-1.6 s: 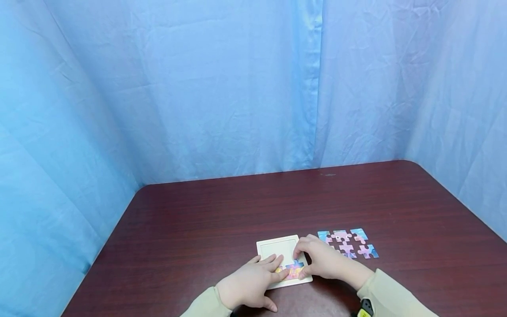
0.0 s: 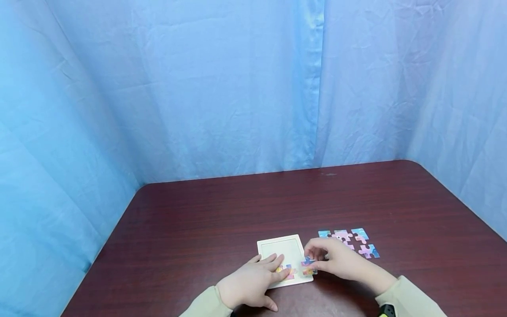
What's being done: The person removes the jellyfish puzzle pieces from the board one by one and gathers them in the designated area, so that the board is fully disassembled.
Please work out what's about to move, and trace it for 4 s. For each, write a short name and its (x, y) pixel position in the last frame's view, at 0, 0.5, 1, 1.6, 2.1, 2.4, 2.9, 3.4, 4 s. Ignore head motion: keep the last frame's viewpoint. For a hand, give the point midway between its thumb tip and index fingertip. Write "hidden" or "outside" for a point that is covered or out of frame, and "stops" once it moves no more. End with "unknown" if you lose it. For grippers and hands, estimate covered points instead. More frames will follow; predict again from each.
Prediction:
blue, pink and orange corner puzzle piece: (309, 267) (340, 261) (360, 259) (381, 269) stops
right hand: (310, 261) (341, 254) (360, 251) (377, 262) (376, 263) (376, 263) (376, 263) (376, 262) (360, 260)

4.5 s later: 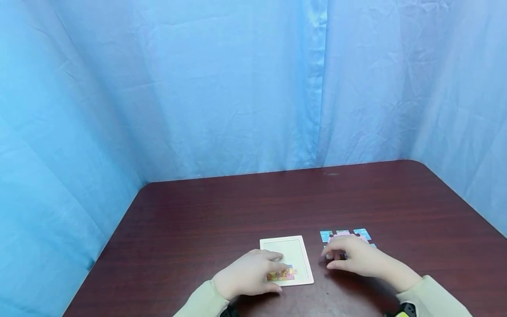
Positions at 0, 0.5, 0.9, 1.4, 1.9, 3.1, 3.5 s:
left hand: (288, 278) (273, 286) stops
right hand: (328, 261) (297, 259) (287, 264) (287, 269) stops

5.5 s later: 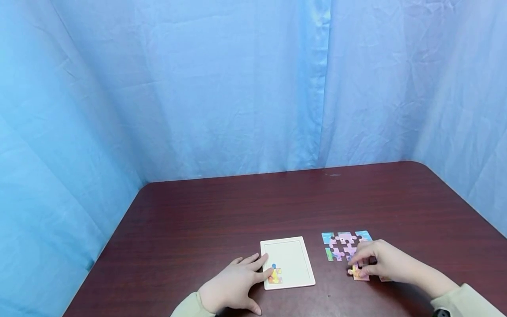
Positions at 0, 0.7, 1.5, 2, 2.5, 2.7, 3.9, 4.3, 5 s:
right hand: (355, 269) (354, 270) (354, 270) (354, 270) (347, 267) (337, 264) (282, 268) (279, 271) (279, 272)

